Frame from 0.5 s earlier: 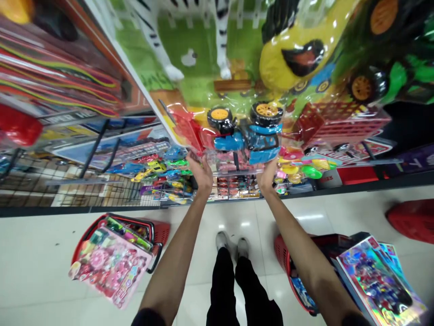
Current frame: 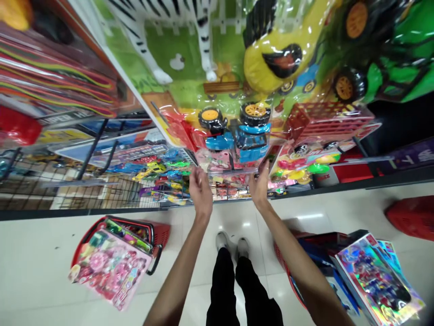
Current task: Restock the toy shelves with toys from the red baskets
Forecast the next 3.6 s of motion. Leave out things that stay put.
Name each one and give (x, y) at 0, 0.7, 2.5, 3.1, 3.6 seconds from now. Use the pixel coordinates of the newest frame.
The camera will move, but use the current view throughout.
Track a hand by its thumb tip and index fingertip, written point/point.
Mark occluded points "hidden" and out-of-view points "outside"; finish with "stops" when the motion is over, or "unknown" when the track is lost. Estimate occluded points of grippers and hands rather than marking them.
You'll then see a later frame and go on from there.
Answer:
pink toy blister pack: (231, 168) (230, 151) stops
pink toy blister pack: (112, 267) (112, 267) (35, 293) hidden hidden
left hand: (204, 168)/(197, 162) (212, 180)/(210, 168) unknown

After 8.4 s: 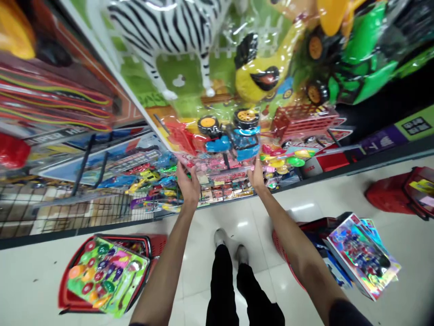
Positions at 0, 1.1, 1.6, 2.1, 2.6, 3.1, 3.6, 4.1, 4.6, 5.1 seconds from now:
green toy fruit pack: (107, 275) (107, 275) (107, 275) (79, 292) (28, 322) outside hidden hidden outside outside
left hand: (194, 165)/(182, 157) (220, 192)/(219, 194) unknown
right hand: (244, 162)/(254, 149) (260, 191)/(252, 184) unknown

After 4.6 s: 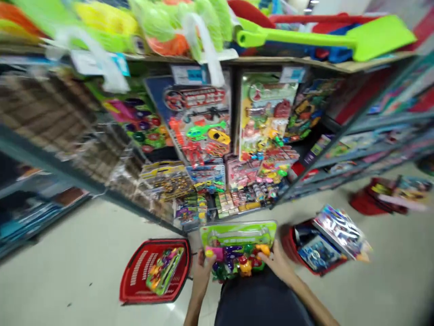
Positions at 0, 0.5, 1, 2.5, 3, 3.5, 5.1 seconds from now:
green toy fruit pack: (238, 251) (255, 229) (282, 221) (280, 219) (268, 189) (273, 182) (271, 175)
left hand: (217, 253)/(212, 248) (246, 220)/(241, 219) (298, 201)/(288, 203) (292, 206)/(284, 202) unknown
right hand: (263, 252)/(267, 236) (290, 223)/(299, 209) (330, 203)/(327, 194) (323, 211)/(320, 202) (297, 181)/(302, 174) (294, 175)/(301, 168) unknown

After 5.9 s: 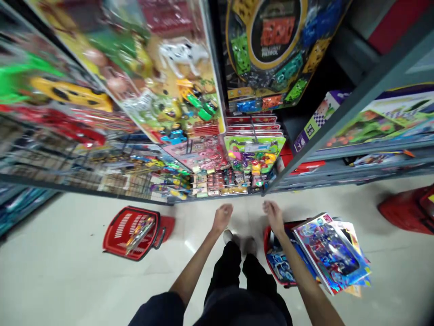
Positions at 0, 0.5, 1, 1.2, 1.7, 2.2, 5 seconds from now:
green toy fruit pack: (140, 234) (140, 234) (140, 234) (136, 229) (82, 240) (122, 275) (114, 229)

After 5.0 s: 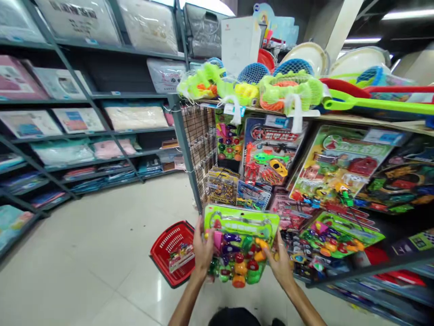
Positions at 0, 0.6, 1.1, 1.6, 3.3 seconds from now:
green toy fruit pack: (239, 245) (215, 175) (214, 157) (214, 150) hidden
left hand: (213, 228)/(203, 217) (198, 159)/(184, 145) (196, 138)/(190, 127) (198, 129)/(193, 121) (288, 248)/(290, 249)
right hand: (267, 249)/(277, 230) (237, 168)/(247, 156) (228, 151)/(243, 139) (228, 140)/(241, 130) (343, 265)/(339, 261)

